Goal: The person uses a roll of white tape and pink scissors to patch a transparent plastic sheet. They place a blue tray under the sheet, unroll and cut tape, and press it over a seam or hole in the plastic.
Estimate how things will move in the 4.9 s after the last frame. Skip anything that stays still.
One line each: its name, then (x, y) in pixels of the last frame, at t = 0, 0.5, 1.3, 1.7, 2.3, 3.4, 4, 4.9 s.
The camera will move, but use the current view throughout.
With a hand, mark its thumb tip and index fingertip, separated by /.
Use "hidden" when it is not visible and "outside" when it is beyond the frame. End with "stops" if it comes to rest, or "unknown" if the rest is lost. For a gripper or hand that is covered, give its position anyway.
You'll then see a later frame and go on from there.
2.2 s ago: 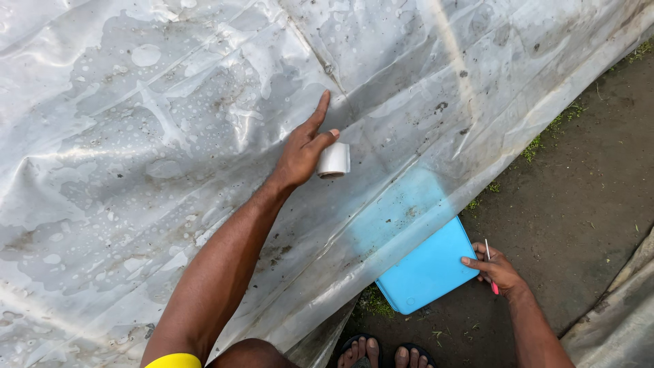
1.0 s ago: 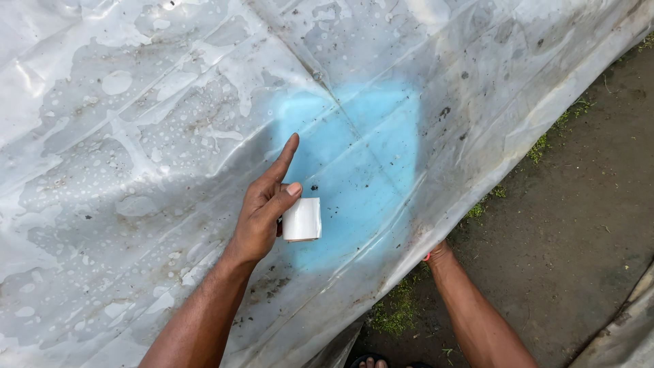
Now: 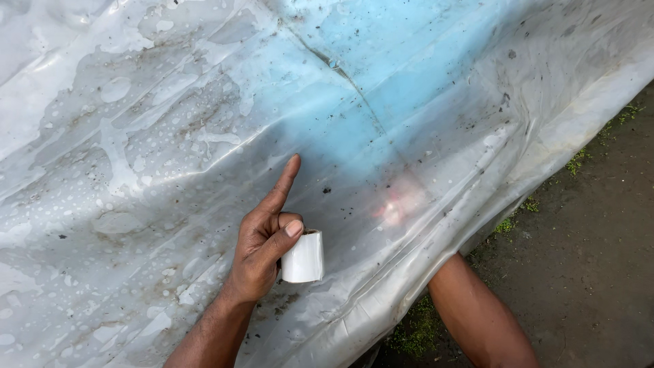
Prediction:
roll of white tape: (302, 258) (314, 200) (322, 190) (325, 190) (316, 175) (304, 123) (297, 120) (305, 119)
blue plastic tray: (373, 66) (377, 61) (367, 40) stops
pink-handled scissors: hidden hidden (633, 352) hidden hidden hidden (372, 106) (375, 105)
left hand: (298, 222)/(290, 162) (311, 165)/(301, 128) (307, 157)/(302, 126) (307, 158)/(309, 128) (295, 144)/(296, 120) (282, 115)/(270, 80) (287, 119)/(279, 99) (319, 128)/(298, 109)
right hand: (416, 182)/(396, 190) (442, 187)/(418, 196) (645, 294)/(616, 292) (372, 134)/(348, 98) (355, 167)/(333, 138) (535, 314)/(500, 294) (318, 113)/(322, 104) (324, 103)/(333, 107)

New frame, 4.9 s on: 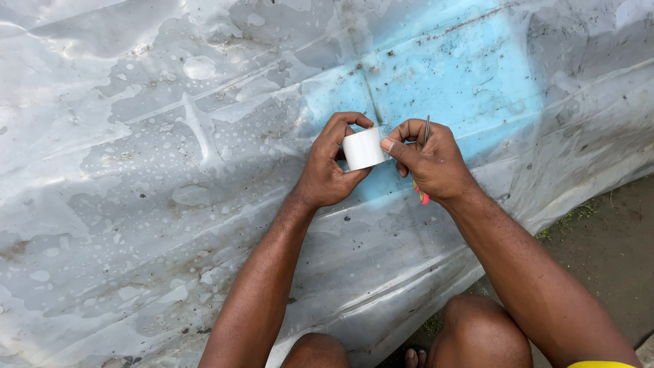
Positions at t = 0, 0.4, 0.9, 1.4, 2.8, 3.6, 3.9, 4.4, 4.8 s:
pink-handled scissors: (425, 164) (422, 160) (437, 149) (428, 140) hidden hidden hidden hidden (417, 141)
left hand: (373, 161)/(365, 141) (368, 154)/(358, 137) (366, 147)/(353, 133) (363, 147)/(355, 125) (363, 148)/(357, 123) (362, 149)/(356, 122) (363, 149)/(357, 122) (364, 149)/(357, 121) (364, 144)/(359, 118)
right hand: (386, 144)/(388, 147) (387, 141)/(391, 144) (401, 131)/(408, 133) (392, 127)/(406, 129) (393, 118)/(417, 117) (395, 106)/(416, 108) (396, 114)/(414, 115) (385, 117)/(405, 118) (380, 120)/(398, 120)

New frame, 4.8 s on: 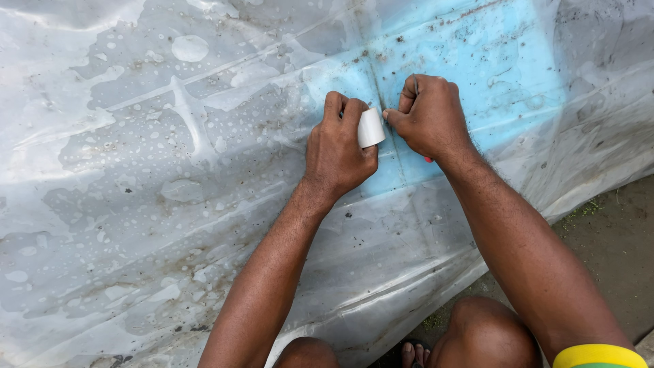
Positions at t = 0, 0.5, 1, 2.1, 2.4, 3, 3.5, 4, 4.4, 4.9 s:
roll of white tape: (371, 128) (371, 129) (369, 128) (361, 128) (360, 130) stops
pink-handled scissors: (425, 135) (428, 145) (421, 137) (430, 116) (433, 110) (448, 200) (455, 312) (470, 318) (444, 253) (391, 173)
left hand: (369, 137)/(364, 109) (370, 140)/(367, 109) (370, 143)/(370, 110) (364, 143)/(360, 112) (361, 145)/(358, 115) (359, 143)/(355, 116) (357, 144)/(354, 117) stops
right hand: (387, 111)/(406, 112) (389, 127)/(410, 128) (383, 119)/(404, 116) (388, 133)/(410, 135) (391, 107)/(420, 106) (426, 215)/(423, 198) (450, 319)/(452, 311) (498, 326)/(477, 316) (462, 273)/(440, 258) (404, 188)/(389, 186)

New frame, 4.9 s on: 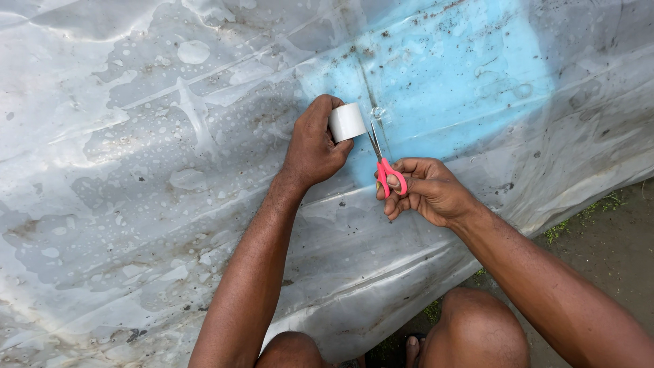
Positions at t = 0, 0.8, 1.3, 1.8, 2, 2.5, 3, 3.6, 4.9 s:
roll of white tape: (347, 122) (346, 121) (346, 121) (346, 120) (346, 120) (345, 120) (336, 117) stops
pink-handled scissors: (383, 164) (380, 157) (378, 153) (377, 151) (376, 146) (373, 137) (425, 95) (398, 159) (411, 152)
left hand: (347, 138)/(343, 112) (343, 138)/(342, 111) (343, 137)/(342, 111) (343, 136)/(342, 110) (343, 136)/(342, 110) (341, 138)/(340, 112) (336, 135)/(332, 109) (334, 132)/(329, 111) (331, 137)/(327, 113)
right hand: (395, 177)/(382, 177) (388, 173)/(379, 173) (388, 168)/(380, 167) (383, 167)/(376, 164) (381, 162)/(375, 160) (378, 150)/(374, 150) (409, 122)/(411, 99) (399, 148)/(380, 113) (414, 147)/(390, 118)

